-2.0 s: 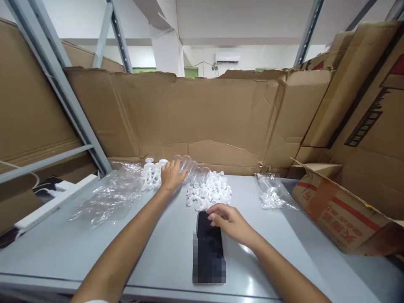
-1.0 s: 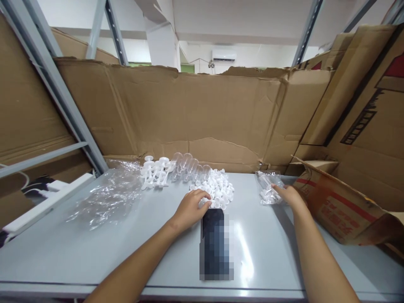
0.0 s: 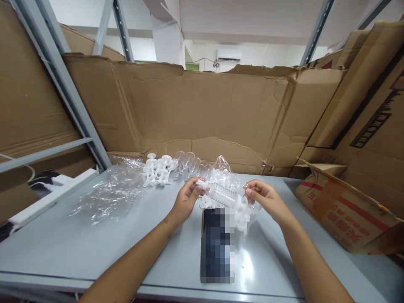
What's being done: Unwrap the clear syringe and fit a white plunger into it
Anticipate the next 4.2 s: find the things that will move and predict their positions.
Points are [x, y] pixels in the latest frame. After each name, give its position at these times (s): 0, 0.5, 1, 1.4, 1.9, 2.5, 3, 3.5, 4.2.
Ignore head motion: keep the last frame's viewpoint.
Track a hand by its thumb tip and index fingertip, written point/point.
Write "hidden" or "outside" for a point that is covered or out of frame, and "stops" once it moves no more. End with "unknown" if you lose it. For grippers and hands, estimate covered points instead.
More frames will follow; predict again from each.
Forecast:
clear syringe with white plunger: [224, 195] [218, 207] [233, 180] [233, 177] [242, 185] [240, 191] [243, 190] [242, 191] [247, 185]
clear plastic bag: [230, 192] [229, 217] [237, 182] [237, 177] [243, 185] [243, 189] [241, 189] [245, 189] [253, 185]
bunch of white nozzles: [241, 218] [230, 234] [224, 202] [221, 196] [221, 193] [225, 209] [229, 194] [230, 195] [230, 191]
white syringe tip nozzle: [201, 184] [206, 184] [236, 159] [241, 156] [269, 182] hidden hidden hidden hidden
left hand: [202, 186]/[205, 181] [203, 184]/[204, 186] [211, 195]/[213, 190] [210, 192]/[208, 192] [206, 195]/[207, 194] [212, 198]/[212, 200] [202, 187]/[202, 190] [218, 216]/[225, 207] [212, 199]/[214, 202]
right hand: [247, 190]/[246, 189] [233, 204]/[226, 200] [242, 186]/[238, 183] [242, 185]/[240, 179] [237, 193]/[233, 184] [237, 191]/[232, 185] [251, 178]/[243, 184] [248, 180]/[242, 184] [256, 179]/[252, 179]

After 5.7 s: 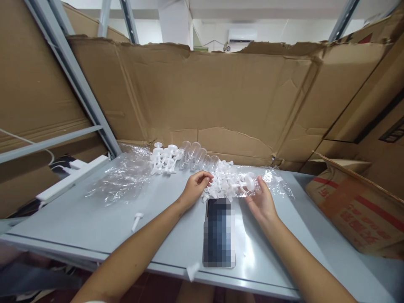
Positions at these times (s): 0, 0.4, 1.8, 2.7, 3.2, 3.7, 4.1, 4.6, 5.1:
clear syringe with white plunger: [247, 183] [245, 184] [243, 186] [254, 180] [255, 181] [257, 181] [260, 178] [257, 181] [254, 175]
clear plastic bag: [252, 183] [249, 184] [249, 184] [260, 180] [262, 181] [263, 181] [264, 179] [258, 180] [266, 172]
white plastic nozzle: [137, 221] [137, 221] [125, 225] hidden hidden hidden hidden hidden hidden
bunch of white nozzles: [227, 185] [226, 186] [228, 189] [238, 185] [238, 185] [239, 184] [240, 182] [235, 185] [230, 184]
left hand: [209, 178]/[212, 179] [204, 174]/[208, 174] [134, 226]/[136, 218] outside unknown
right hand: [257, 177]/[255, 179] [256, 177]/[253, 179] [250, 179]/[250, 179] [266, 174]/[262, 174] [266, 174]/[263, 174] [267, 173]/[264, 174] [273, 172]/[269, 173] [268, 173]/[263, 174] [264, 172]/[260, 168]

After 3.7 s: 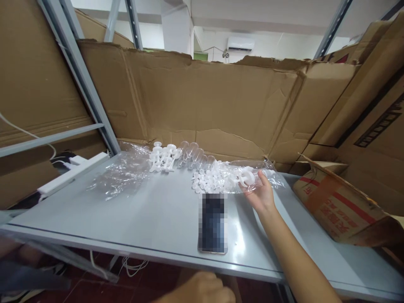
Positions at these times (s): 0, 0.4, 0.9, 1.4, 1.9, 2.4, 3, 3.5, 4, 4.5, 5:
clear syringe with white plunger: [248, 178] [251, 176] [249, 178] [245, 171] [241, 162] [234, 175] [235, 170] [257, 171] [258, 173] [248, 176] [205, 145]
clear plastic bag: [254, 178] [255, 177] [249, 177] [256, 169] [255, 157] [257, 163] [259, 156] [282, 165] [281, 167] [271, 167] [220, 132]
bunch of white nozzles: [232, 181] [233, 179] [229, 181] [224, 180] [216, 184] [213, 186] [210, 184] [206, 166] [220, 171] hidden hidden
white syringe tip nozzle: hidden hidden hidden hidden [258, 151] [253, 168] [252, 161] [281, 165] [281, 167] [269, 168] [215, 130]
left hand: outside [208, 183]/[212, 178] [212, 176]/[213, 176] [213, 180]/[215, 174] [213, 179]/[215, 178] [214, 180]/[215, 176] [210, 175]/[212, 175] [210, 167]/[209, 163] [223, 175]/[227, 166] [224, 188]/[228, 185] [199, 165]/[198, 170]
right hand: [257, 171]/[254, 171] [262, 170]/[259, 171] [258, 170]/[254, 172] [254, 169]/[251, 166] [244, 165]/[245, 155] [240, 169]/[245, 159] [242, 167]/[244, 154] [271, 163]/[272, 158] [274, 163]/[271, 159] [262, 166]/[261, 160] [268, 164]/[264, 160]

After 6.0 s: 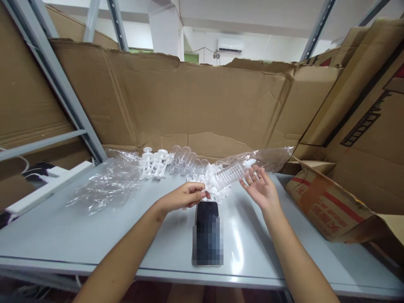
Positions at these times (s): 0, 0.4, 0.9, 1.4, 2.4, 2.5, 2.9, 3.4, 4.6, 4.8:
clear syringe with white plunger: [229, 175] [163, 133] [201, 163] [204, 205] [214, 203] stops
clear plastic bag: [256, 163] [266, 160] [245, 165] [252, 165] [223, 192] [221, 192] [211, 216] [211, 232] [213, 215] [215, 213]
white syringe tip nozzle: [249, 162] [158, 107] [218, 149] [228, 200] hidden hidden hidden hidden hidden hidden
left hand: [207, 193]/[208, 200] [178, 161]/[178, 164] [189, 176]/[188, 169] [189, 214]/[191, 199] [194, 193]/[200, 186] [191, 180]/[196, 175] [203, 162]/[203, 170] [205, 177]/[207, 184] [194, 171]/[195, 172] [198, 174]/[196, 178]
right hand: [261, 168]/[259, 168] [271, 167]/[270, 171] [248, 173]/[249, 174] [259, 170]/[259, 171] [231, 183]/[230, 186] [229, 185]/[228, 187] [222, 197]/[220, 196] [236, 180]/[236, 186] [231, 183]/[231, 191] [233, 182]/[233, 190]

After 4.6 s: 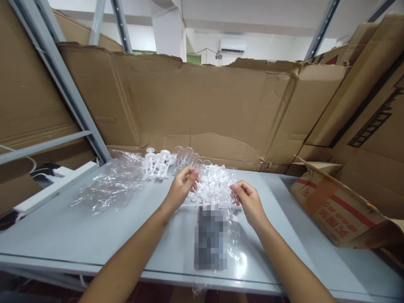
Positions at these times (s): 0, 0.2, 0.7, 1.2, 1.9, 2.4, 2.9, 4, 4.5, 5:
clear syringe with white plunger: [217, 205] [217, 205] [217, 205] [217, 205] [217, 205] [217, 205] [217, 205] [241, 180] [234, 189] [231, 193]
clear plastic bag: [216, 217] [218, 216] [220, 200] [226, 178] [232, 160] [191, 155] [118, 171] [119, 176] stops
white syringe tip nozzle: hidden hidden hidden hidden hidden [239, 207] [239, 207] [222, 198] hidden hidden
left hand: [197, 173]/[197, 174] [200, 175]/[198, 179] [203, 178]/[201, 184] [209, 184]/[207, 190] [210, 183]/[209, 184] [176, 177]/[177, 173] [101, 175]/[97, 171] [227, 207]/[222, 195] [219, 203]/[214, 198] [221, 207]/[217, 212]
right hand: [234, 185]/[234, 193] [236, 184]/[236, 192] [238, 181]/[237, 187] [244, 178]/[241, 182] [245, 179]/[243, 184] [243, 179]/[239, 181] [232, 187]/[231, 186] [244, 185]/[236, 178] [229, 188]/[226, 193] [226, 191]/[227, 196]

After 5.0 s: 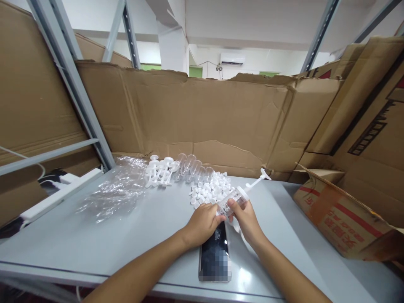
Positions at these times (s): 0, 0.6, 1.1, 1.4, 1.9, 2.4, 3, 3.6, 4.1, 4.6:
clear syringe with white plunger: [235, 200] [235, 197] [234, 199] [234, 198] [235, 197] [235, 197] [237, 195] [242, 194] [245, 193] [238, 196]
white syringe tip nozzle: hidden [217, 206] [217, 208] [217, 208] [215, 209] [216, 204] [216, 204] [206, 199] hidden hidden
left hand: [226, 215]/[221, 220] [222, 212]/[217, 205] [221, 209]/[215, 216] [215, 201]/[217, 215] [215, 201]/[216, 222] [218, 201]/[214, 203] [217, 199]/[217, 212] [209, 193]/[209, 209] [209, 200]/[211, 195] [212, 198]/[214, 192]
right hand: [229, 199]/[231, 204] [234, 197]/[229, 202] [233, 198]/[230, 201] [232, 199]/[230, 202] [232, 198]/[230, 199] [232, 197]/[230, 199] [233, 196]/[231, 197] [237, 194]/[235, 195] [240, 192]/[237, 194] [231, 197]/[231, 195]

